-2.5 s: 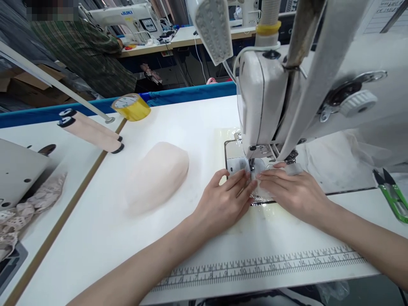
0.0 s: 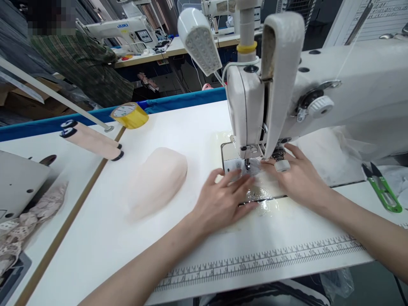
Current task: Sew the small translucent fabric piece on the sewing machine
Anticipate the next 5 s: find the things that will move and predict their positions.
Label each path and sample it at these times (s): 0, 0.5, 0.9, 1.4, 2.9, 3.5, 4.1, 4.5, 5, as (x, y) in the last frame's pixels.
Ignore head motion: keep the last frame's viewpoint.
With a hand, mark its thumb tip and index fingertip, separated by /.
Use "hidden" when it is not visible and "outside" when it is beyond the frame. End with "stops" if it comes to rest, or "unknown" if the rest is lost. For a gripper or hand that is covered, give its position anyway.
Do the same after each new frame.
translucent mesh fabric piece: (251, 170) (246, 177) (247, 177) (250, 174) (249, 171) (252, 170) (249, 171) (248, 170) (246, 168)
left hand: (253, 198)/(253, 176) (222, 171)/(229, 164) (244, 180)/(247, 172) (254, 194)/(253, 176) (250, 194)/(251, 179) (250, 173)/(250, 174) (244, 195)/(253, 184) (244, 193)/(252, 183) (244, 186)/(251, 176)
right hand: (278, 167)/(262, 171) (284, 178)/(263, 183) (267, 194)/(247, 191) (276, 181)/(260, 182) (264, 178)/(256, 182) (258, 173)/(257, 174) (260, 190)/(255, 189) (259, 190)/(254, 183) (259, 183)/(252, 177)

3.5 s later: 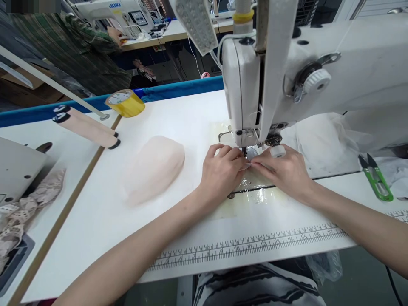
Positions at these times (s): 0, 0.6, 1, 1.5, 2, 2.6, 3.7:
translucent mesh fabric piece: (249, 160) (246, 160) (245, 159) (242, 157) (239, 158) (239, 153) (134, 190)
left hand: (247, 162)/(247, 164) (240, 183)/(249, 173) (240, 182)/(248, 172) (240, 175)/(247, 165) (246, 187)/(248, 175) (243, 174)/(245, 162) (111, 155)/(123, 155)
right hand: (255, 162)/(254, 164) (256, 179)/(251, 178) (255, 179)/(250, 172) (256, 172)/(249, 166) (271, 167)/(250, 167) (271, 164)/(251, 162) (157, 171)/(160, 181)

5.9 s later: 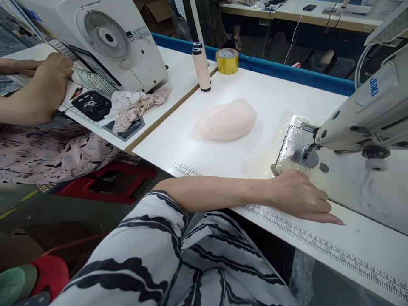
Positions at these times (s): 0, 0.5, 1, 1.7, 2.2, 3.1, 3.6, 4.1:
translucent mesh fabric piece: hidden hidden hidden outside (375, 234) (316, 199) (313, 198) (309, 190)
left hand: (342, 227)/(304, 208) (341, 226)/(304, 207) (339, 214)/(309, 204) (384, 228)/(394, 205) (379, 195)/(357, 201) (302, 179)/(315, 166) (299, 173)/(315, 171) (299, 172)/(312, 170)

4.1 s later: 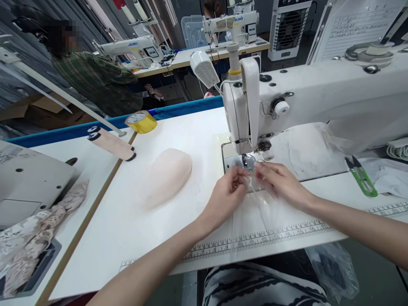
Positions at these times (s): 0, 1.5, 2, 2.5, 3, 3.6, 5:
translucent mesh fabric piece: (254, 201) (249, 190) (249, 191) (250, 193) (251, 194) (255, 187) (248, 176)
left hand: (241, 188)/(249, 180) (243, 185)/(247, 183) (243, 185)/(248, 184) (245, 184)/(244, 184) (247, 189)/(244, 194) (247, 188)/(251, 182) (248, 181)/(249, 169)
right hand: (253, 168)/(261, 183) (255, 184)/(251, 181) (254, 184)/(250, 183) (256, 186)/(250, 185) (254, 184)/(252, 187) (257, 167)/(256, 167) (258, 170)/(251, 162)

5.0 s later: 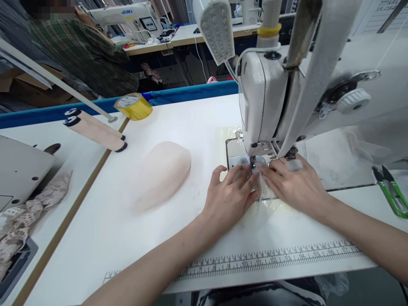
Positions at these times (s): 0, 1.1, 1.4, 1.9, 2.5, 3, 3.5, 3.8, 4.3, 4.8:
translucent mesh fabric piece: (258, 181) (260, 182) (260, 173) (259, 194) (258, 184) (256, 176) (257, 177) (257, 176) (255, 169) (253, 167)
left hand: (257, 189)/(259, 174) (248, 188)/(254, 179) (254, 177)/(247, 188) (252, 203)/(262, 195) (249, 197)/(260, 186) (248, 182)/(257, 174) (251, 193)/(261, 181) (251, 192)/(260, 180) (248, 186)/(258, 177) (247, 180)/(256, 173)
right hand: (269, 175)/(261, 165) (275, 182)/(264, 179) (273, 173)/(268, 173) (272, 193)/(270, 200) (270, 185)/(264, 191) (266, 174)/(261, 176) (270, 180)/(263, 184) (270, 180)/(263, 184) (273, 176)/(260, 179) (272, 172)/(259, 174)

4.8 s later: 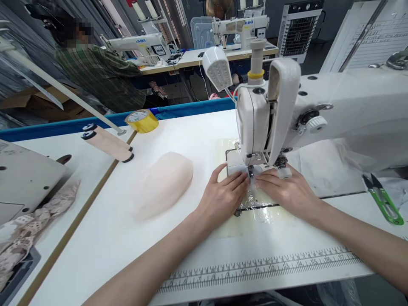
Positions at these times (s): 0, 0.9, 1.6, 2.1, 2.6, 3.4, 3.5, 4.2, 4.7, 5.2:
translucent mesh fabric piece: (251, 175) (249, 179) (254, 180) (254, 180) (253, 180) (254, 190) (253, 188) (254, 193) (252, 192) (252, 189)
left hand: (246, 188)/(254, 181) (250, 194)/(244, 179) (251, 199)/(255, 185) (255, 204)/(255, 184) (257, 209)/(255, 185) (247, 197)/(256, 185) (243, 193)/(255, 181) (249, 196)/(255, 190) (247, 196)/(254, 192) (247, 195)/(257, 189)
right hand: (268, 180)/(257, 182) (272, 182)/(256, 182) (276, 186)/(259, 180) (273, 184)/(259, 179) (271, 186)/(257, 178) (267, 199)/(258, 200) (266, 196)/(258, 197) (265, 201)/(258, 201) (260, 198)/(255, 198) (259, 196)/(259, 200)

